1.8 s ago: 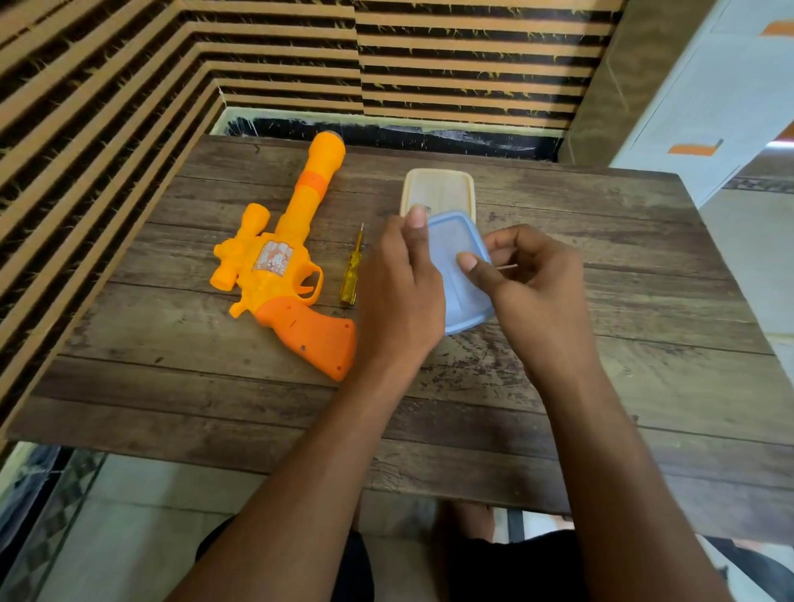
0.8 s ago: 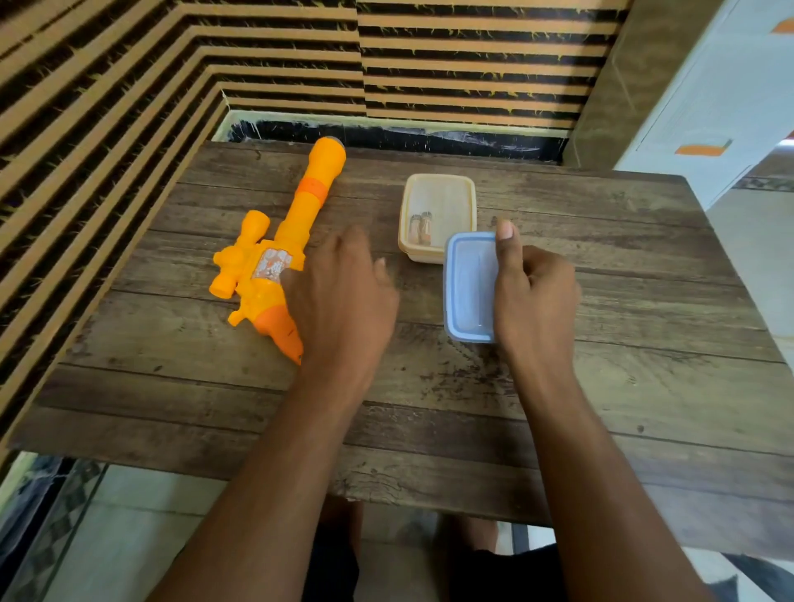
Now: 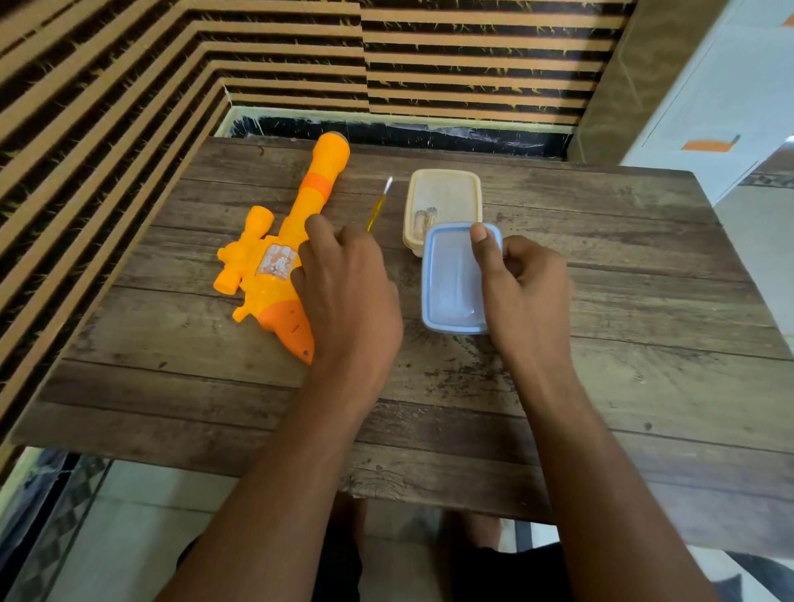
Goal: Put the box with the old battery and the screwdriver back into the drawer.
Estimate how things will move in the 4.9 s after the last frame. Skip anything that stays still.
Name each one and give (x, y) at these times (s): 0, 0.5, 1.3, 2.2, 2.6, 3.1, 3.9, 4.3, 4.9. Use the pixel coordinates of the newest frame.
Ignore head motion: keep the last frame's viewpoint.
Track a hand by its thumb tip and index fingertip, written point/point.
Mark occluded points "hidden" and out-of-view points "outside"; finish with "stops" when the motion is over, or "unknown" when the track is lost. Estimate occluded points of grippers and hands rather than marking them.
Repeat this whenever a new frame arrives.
small blue plastic box: (459, 278) (446, 253) (370, 238) (393, 212) (392, 94) hidden hidden hidden hidden
cream plastic box with batteries: (443, 206) (443, 206) (443, 206) (498, 233) (538, 23) hidden hidden hidden hidden
yellow screwdriver: (375, 213) (387, 224) (304, 238) (345, 189) (335, 38) hidden hidden hidden hidden
left hand: (362, 274)/(358, 250) (407, 217)/(418, 249) (353, 220)/(349, 250) (378, 189)/(371, 216) (378, 69)/(372, 106) unknown
right hand: (480, 227)/(505, 284) (481, 204)/(470, 256) (452, 214)/(448, 229) (518, 263)/(525, 265) (555, 127)/(546, 96) unknown

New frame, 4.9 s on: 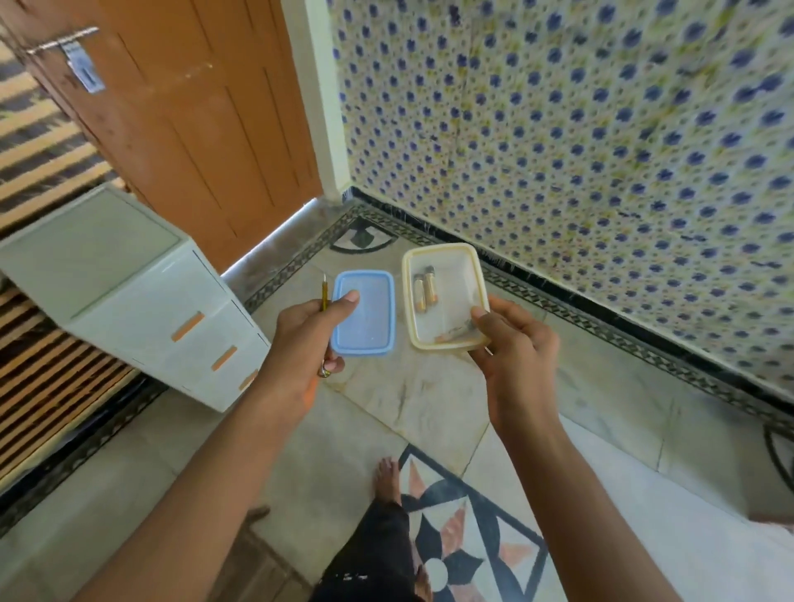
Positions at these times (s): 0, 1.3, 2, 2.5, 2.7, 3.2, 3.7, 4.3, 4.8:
small blue plastic box: (363, 312) (32, 170) (60, 252) (66, 256) stops
cream plastic box with batteries: (445, 295) (104, 145) (102, 218) (102, 227) stops
yellow screwdriver: (324, 297) outside (26, 254) (31, 261) (33, 264) (25, 266) (41, 268) stops
ribbed drawer flap with orange handle: (158, 308) (158, 308) (158, 308) (158, 308) (158, 308) (158, 308) (158, 308) (158, 308) (177, 315)
left hand: (354, 297)/(353, 317) (23, 171)/(29, 186) (54, 252)/(53, 266) (47, 255)/(55, 270) (43, 278)/(46, 277) (37, 275)/(29, 278) (38, 281)/(37, 283) (73, 303)/(49, 298) (67, 305)/(42, 293)
right hand: (475, 316)/(467, 304) (127, 141)/(118, 138) (116, 213)/(117, 210) (118, 219)/(117, 217) (120, 218)/(121, 217) (120, 220)/(123, 216) (132, 226)/(138, 218) (169, 268)/(160, 265) (194, 333)/(181, 323)

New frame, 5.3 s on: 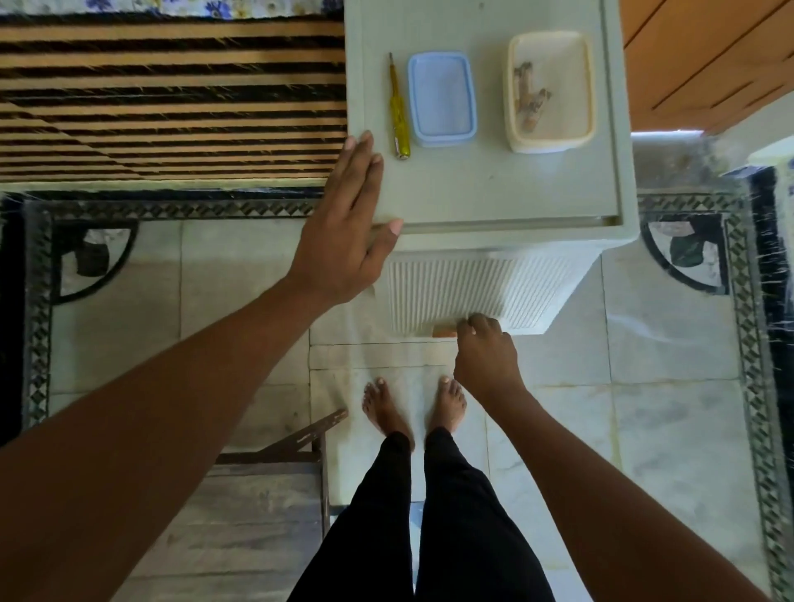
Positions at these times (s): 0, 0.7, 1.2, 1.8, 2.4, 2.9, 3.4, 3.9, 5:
small blue plastic box: (442, 98) (442, 98) (442, 98) (460, 101) (506, 319) (462, 302) (456, 275) (455, 269) hidden
cream plastic box with batteries: (550, 92) (550, 92) (550, 92) (550, 105) (595, 304) (523, 316) (500, 279) (496, 267) hidden
ribbed drawer flap with orange handle: (459, 292) (486, 269) (480, 262) stops
left hand: (393, 215)/(371, 155) (399, 219)/(368, 159) (391, 146)/(382, 125) (443, 112)/(426, 56) (482, 331)/(483, 297) (452, 307)/(447, 292) (444, 270)/(445, 273) (443, 261)/(443, 272) (422, 175)/(406, 150)
right hand: (478, 370)/(470, 347) (510, 310)/(496, 291) (509, 214)/(535, 204) (592, 124)/(589, 131) (638, 340)/(630, 343) (553, 340)/(551, 340) (525, 283)/(524, 285) (510, 273)/(523, 275) (494, 213)/(497, 198)

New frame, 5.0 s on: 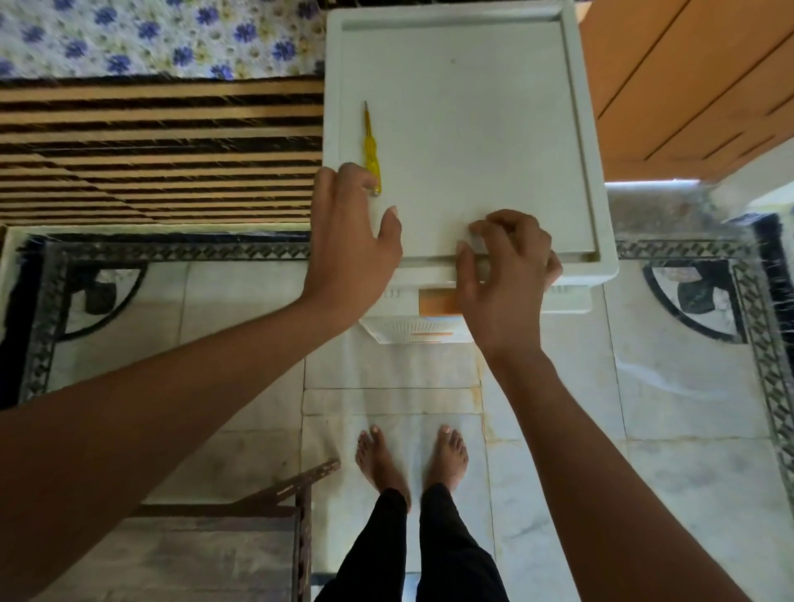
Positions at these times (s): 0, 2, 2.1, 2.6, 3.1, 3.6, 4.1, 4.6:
ribbed drawer flap with orange handle: (444, 300) (444, 300) (444, 300) (456, 301) (473, 348) (452, 321) (455, 301) (455, 301)
right hand: (468, 250)/(471, 236) (469, 313)/(477, 281) (478, 323)/(477, 298) (465, 320)/(469, 296) (475, 395)/(485, 416) (461, 382)/(451, 361) (469, 338)/(493, 325) (443, 308)/(487, 314)

